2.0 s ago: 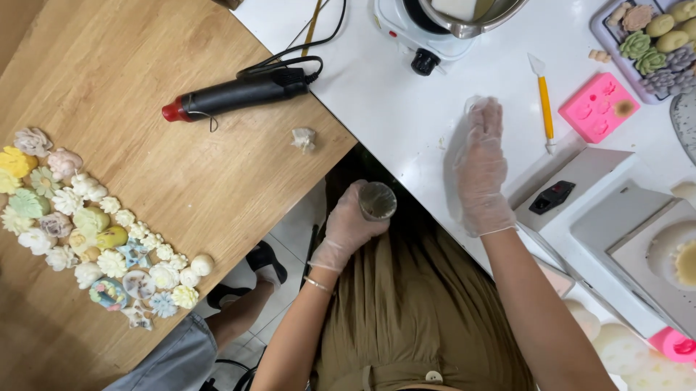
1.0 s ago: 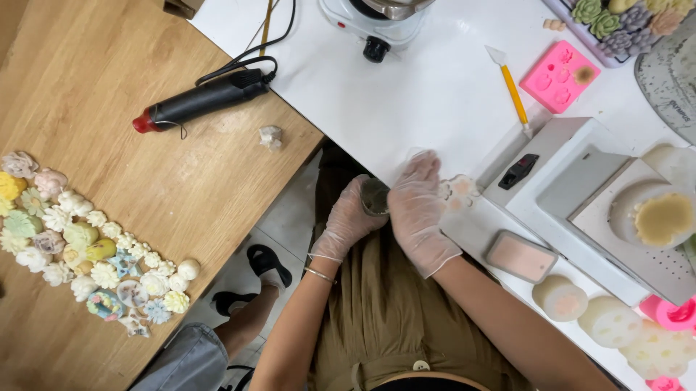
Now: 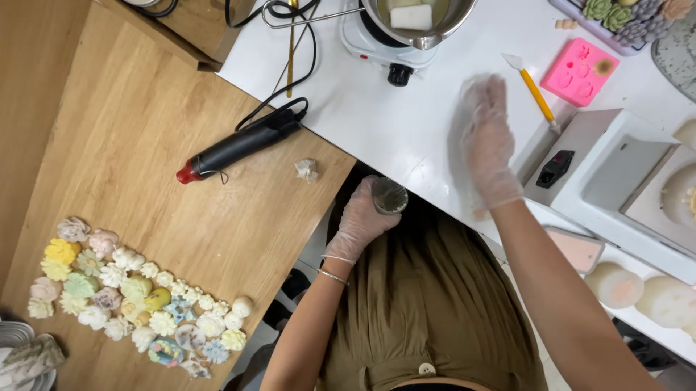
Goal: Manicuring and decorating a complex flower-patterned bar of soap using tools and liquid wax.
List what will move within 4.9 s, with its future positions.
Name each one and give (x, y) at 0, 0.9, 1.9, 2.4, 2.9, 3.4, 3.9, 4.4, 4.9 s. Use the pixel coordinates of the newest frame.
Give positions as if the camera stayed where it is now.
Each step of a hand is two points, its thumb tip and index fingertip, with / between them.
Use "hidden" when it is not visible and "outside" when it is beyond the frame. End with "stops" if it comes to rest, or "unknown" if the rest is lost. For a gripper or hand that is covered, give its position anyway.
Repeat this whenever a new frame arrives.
small ribbed glass cup: (389, 198) (418, 206) (439, 118) (439, 118) (439, 118) (439, 118) (452, 116) (437, 231) (432, 223)
white wiping tissue: (474, 87) (518, 274) (560, 262) (536, 236) (567, 131) (521, 180) (516, 191) (531, 206) (506, 177)
white silicone flower mold: (496, 200) (496, 200) (513, 207) (530, 179) (545, 131) (567, 66) stops
left hand: (397, 213)/(379, 180) (439, 238)/(433, 179) (512, 236)/(522, 169) (533, 204)/(527, 127) (532, 76)/outside (567, 154)/(571, 108) (483, 144)/(453, 84) (443, 259)/(432, 218) (440, 248)/(434, 201)
right hand: (472, 117)/(473, 84) (514, 281)/(511, 270) (557, 268)/(563, 262) (530, 226)/(538, 227) (555, 159)/(569, 135) (520, 208)/(534, 181) (519, 216)/(518, 197) (517, 210)/(523, 207) (492, 193)/(489, 183)

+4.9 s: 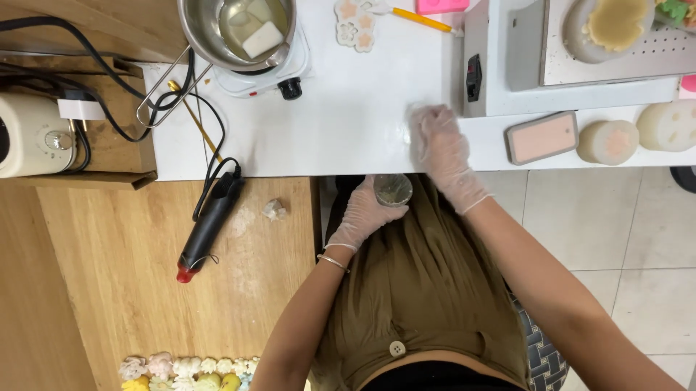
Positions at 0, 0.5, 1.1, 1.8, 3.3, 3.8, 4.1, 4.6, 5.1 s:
small ribbed glass cup: (393, 190) (375, 197) (371, 220) (384, 146) (373, 131) stops
white wiping tissue: (420, 117) (417, 108) (434, 131) outside stops
white silicone flower mold: (356, 23) (356, 23) (356, 23) (356, 23) (356, 23) (356, 23) (352, 29) (365, 6) (665, 95)
left hand: (406, 208)/(383, 171) (392, 218)/(367, 182) (395, 234)/(359, 194) (413, 161)/(364, 119) (279, 239)/(267, 221) (279, 244)/(265, 225) (269, 241)/(257, 224) (291, 224)/(280, 198) (471, 197)/(473, 153)
right hand: (422, 137)/(415, 130) (418, 125)/(418, 117) (443, 164)/(439, 130) (475, 131)/(464, 120) (436, 45)/(456, 44) (339, 61)/(369, 7) (340, 75)/outside (351, 46)/outside (580, 136)/(669, 53)

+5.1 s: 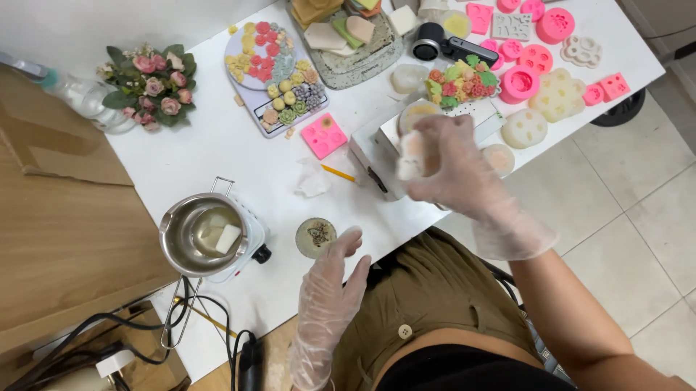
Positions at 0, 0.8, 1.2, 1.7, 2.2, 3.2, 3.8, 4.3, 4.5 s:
white silicone flower mold: (414, 155) (541, 102) (529, 90) (511, 110) stops
flower-decorated soap bar: (462, 83) (462, 83) (462, 83) (483, 81) (492, 59) (524, 30) (504, 42) (452, 45) (347, 107)
left hand: (366, 259)/(354, 231) (429, 50)/(420, 67) (442, 59)/(431, 76) (475, 47)/(457, 56) (500, 47)/(474, 28) (546, 44)/outside (505, 23)/(506, 10) (475, 53)/(443, 22) (363, 112)/(325, 86)
right hand: (406, 188)/(417, 124) (487, 143)/(525, 106) (522, 126)/(518, 109) (552, 54)/(526, 53) (550, 43)/(540, 27) (548, 61)/outside (549, 63)/(529, 12) (533, 69)/(525, 55) (469, 89)/(464, 55)

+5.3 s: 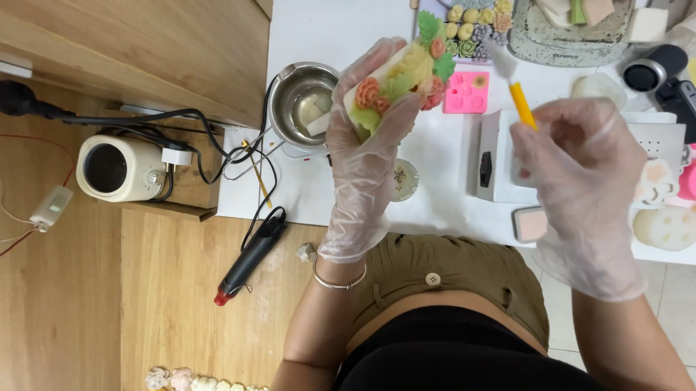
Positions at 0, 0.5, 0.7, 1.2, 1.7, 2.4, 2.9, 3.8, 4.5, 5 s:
yellow-handled craft knife: (521, 103) (533, 146) (538, 149) (542, 147) (534, 145) (552, 129) (558, 130) (542, 141) (538, 140) (549, 141)
flower-decorated soap bar: (399, 78) (444, 75) (447, 74) (446, 74) (445, 76) (454, 80) (456, 78) (447, 74) (445, 73) (450, 76)
left hand: (412, 102)/(383, 56) (458, 101)/(434, 56) (463, 104)/(440, 57) (457, 104)/(434, 57) (455, 102)/(434, 56) (458, 104)/(442, 53) (459, 103)/(444, 53) (453, 101)/(434, 53) (450, 99)/(432, 52) (441, 92)/(437, 43)
right hand: (517, 128)/(536, 118) (533, 175)/(557, 150) (536, 175)/(558, 150) (539, 174)/(559, 149) (537, 171)/(560, 147) (570, 159)/(580, 127) (572, 163)/(577, 127) (554, 173)/(562, 134) (544, 171)/(551, 137) (545, 174)/(562, 134)

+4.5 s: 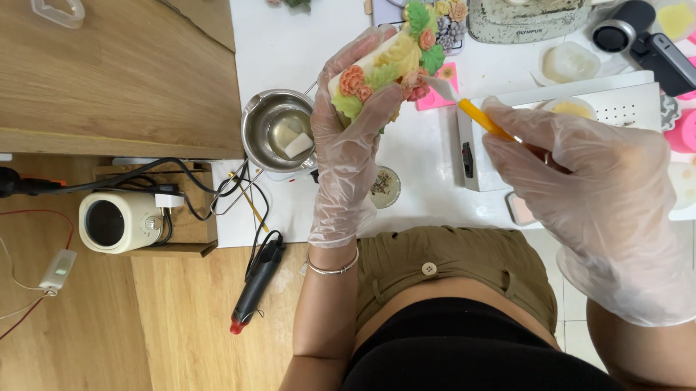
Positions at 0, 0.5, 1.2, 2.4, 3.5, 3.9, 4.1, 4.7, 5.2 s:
yellow-handled craft knife: (481, 117) (490, 116) (479, 124) (489, 127) (465, 130) (530, 128) (517, 138) (497, 135) (522, 128)
flower-decorated soap bar: (388, 67) (394, 70) (397, 71) (389, 69) (391, 69) (398, 70) (402, 69) stops
right hand: (490, 146)/(493, 113) (491, 148)/(501, 108) (492, 156)/(496, 122) (493, 157)/(504, 122) (478, 158)/(488, 126) (532, 156)/(549, 124) (524, 168)/(537, 136) (506, 163)/(515, 128) (527, 154)/(545, 124)

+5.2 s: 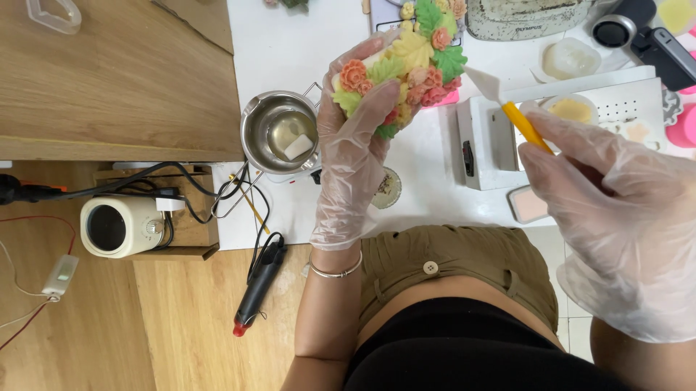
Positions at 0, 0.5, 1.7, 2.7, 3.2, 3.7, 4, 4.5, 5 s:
yellow-handled craft knife: (522, 124) (525, 109) (534, 95) (567, 144) (522, 145) (519, 144) (527, 142) (525, 137) (517, 139)
flower-decorated soap bar: (400, 70) (409, 83) (405, 83) (463, 80) stops
left hand: (391, 87)/(375, 51) (400, 102)/(390, 59) (392, 103)/(386, 61) (374, 69)/(442, 53) (414, 77)/(450, 57) (421, 83)/(449, 63) (424, 82)/(455, 59) stops
right hand: (528, 151)/(545, 120) (535, 137)/(548, 105) (536, 127)/(550, 98) (568, 174)/(586, 140) (527, 175)/(538, 140) (526, 179)/(538, 133) (532, 175)/(542, 136) (530, 170)/(543, 129) (526, 173)/(540, 131)

